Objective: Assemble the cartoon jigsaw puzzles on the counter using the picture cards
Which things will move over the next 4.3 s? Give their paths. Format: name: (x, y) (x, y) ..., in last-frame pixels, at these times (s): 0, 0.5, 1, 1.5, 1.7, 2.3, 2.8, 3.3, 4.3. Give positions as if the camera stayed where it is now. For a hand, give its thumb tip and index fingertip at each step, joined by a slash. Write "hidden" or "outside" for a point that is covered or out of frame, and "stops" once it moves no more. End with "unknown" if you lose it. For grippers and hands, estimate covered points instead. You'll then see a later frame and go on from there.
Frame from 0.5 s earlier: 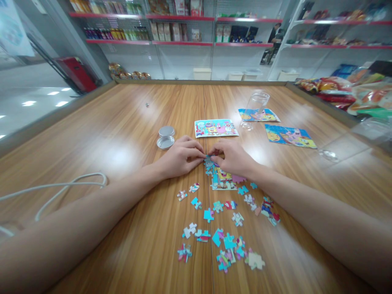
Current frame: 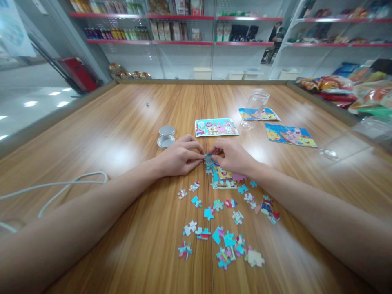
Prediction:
small turquoise puzzle piece: (196, 201) (196, 201) (196, 201) (196, 201) hidden hidden hidden hidden (215, 156)
left hand: (202, 161)/(207, 162) (200, 161)/(209, 161) (202, 167)/(215, 165) (202, 165)/(214, 165) (201, 167)/(215, 168) (201, 166)/(216, 168) (200, 166)/(215, 167) (199, 166)/(215, 167) (204, 173)/(219, 174)
right hand: (213, 157)/(210, 156) (206, 194)/(201, 196) (206, 205)/(205, 204) (198, 211)/(205, 204) (199, 210)/(202, 208) (209, 204)/(206, 207) (213, 203)/(210, 207) (221, 204)/(215, 209) (217, 152)/(215, 155)

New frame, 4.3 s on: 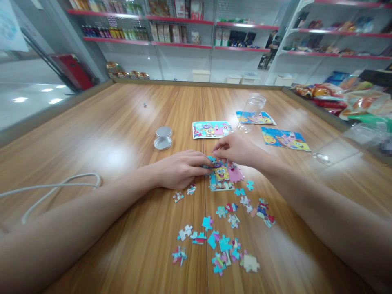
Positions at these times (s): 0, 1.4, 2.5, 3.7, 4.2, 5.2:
small white puzzle piece: (244, 201) (244, 201) (244, 201) (242, 202) (245, 206) (249, 172)
left hand: (200, 176)/(215, 177) (196, 176)/(212, 179) (195, 176)/(212, 178) (194, 170)/(206, 172) (203, 183)/(222, 181) (203, 184)/(223, 182)
right hand: (213, 155)/(212, 158) (251, 177)/(249, 174) (258, 209)/(264, 205) (243, 206)/(249, 205) (245, 212)/(242, 209) (252, 167)/(243, 166)

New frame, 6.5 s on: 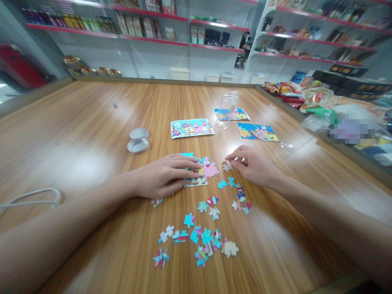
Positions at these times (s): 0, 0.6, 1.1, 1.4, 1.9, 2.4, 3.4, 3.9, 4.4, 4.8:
pink and green puzzle piece with beige back: (230, 248) (230, 248) (230, 248) (230, 248) (227, 240) stops
pink and white edge puzzle piece: (236, 206) (236, 206) (236, 206) hidden hidden hidden (227, 212) (228, 209) (228, 207) hidden
left hand: (184, 182)/(202, 179) (185, 183)/(202, 179) (185, 182)/(204, 179) (185, 183)/(202, 179) (184, 183)/(201, 179) (183, 184)/(201, 179) (183, 183)/(202, 178) (183, 183)/(200, 179) (200, 216)/(207, 210) (192, 186)/(206, 181)
right hand: (229, 163)/(225, 163) (228, 164)/(226, 164) (228, 175)/(227, 177) (216, 250)/(219, 238) (231, 247)/(236, 244) (232, 242)/(236, 242) (232, 217)/(231, 210) (234, 210)/(232, 211) (231, 210)/(225, 205) (221, 219)/(220, 219)

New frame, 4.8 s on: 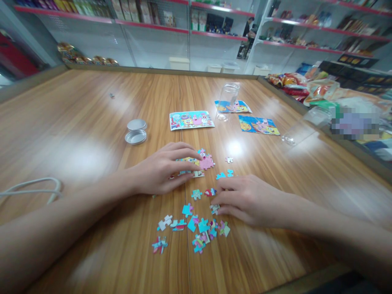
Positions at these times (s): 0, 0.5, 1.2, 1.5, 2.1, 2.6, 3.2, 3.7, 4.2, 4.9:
white and green patterned puzzle piece: (214, 209) (217, 213) (206, 166) (208, 168) (211, 173) stops
pink and cream striped puzzle piece: (205, 238) (205, 238) (205, 238) (205, 238) (205, 238) (205, 238) (205, 238) (200, 236) (202, 231) (213, 199)
left hand: (191, 178)/(205, 173) (189, 175)/(204, 166) (189, 175)/(205, 166) (189, 175)/(206, 166) (185, 172)/(199, 165) (185, 172)/(200, 165) (183, 171)/(199, 165) (183, 172)/(198, 166) (183, 172)/(198, 166) (162, 158)/(157, 160)
right hand: (218, 209)/(218, 210) (217, 217)/(221, 212) (207, 168)/(206, 169) (212, 164)/(208, 165) (212, 178)/(209, 174) (226, 190)/(224, 194) (214, 249)/(209, 230) (202, 246)/(209, 237) (206, 237)/(210, 228) (235, 179)/(233, 182)

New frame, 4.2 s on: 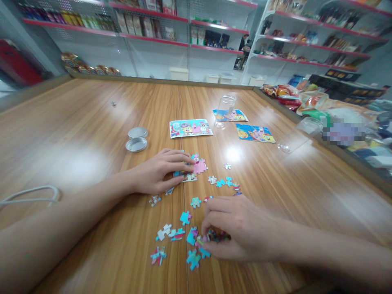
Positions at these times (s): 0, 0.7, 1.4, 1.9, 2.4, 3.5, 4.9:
pink and green puzzle piece with beige back: (224, 240) (224, 240) (224, 240) (224, 240) (224, 234) (198, 167) (197, 176)
pink and cream striped puzzle piece: (201, 240) (212, 207) stops
left hand: (182, 180)/(196, 173) (161, 166)/(156, 167) (182, 180)/(197, 164) (184, 180)/(198, 164) (180, 181)/(197, 164) (180, 178)/(198, 169) (183, 179)/(204, 174)
right hand: (205, 246)/(208, 237) (233, 187)/(231, 189) (235, 203)/(233, 198) (229, 226)/(230, 224) (227, 240)/(228, 234) (200, 173)/(201, 176) (191, 225)/(188, 222)

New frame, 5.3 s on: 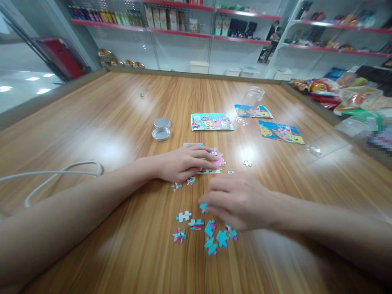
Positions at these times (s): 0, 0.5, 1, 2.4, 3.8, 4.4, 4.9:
white and green patterned puzzle piece: (231, 174) (231, 174) (231, 174) (231, 174) (231, 174) (231, 174) (223, 168)
pink and cream striped puzzle piece: (230, 201) (230, 201) (230, 201) (219, 170) (219, 169) (219, 169) hidden
right hand: (211, 206)/(210, 205) (229, 152)/(231, 154) (229, 160)/(230, 161) (222, 176)/(220, 170) (226, 160)/(221, 160) (234, 175)/(234, 172) (226, 171)/(226, 167)

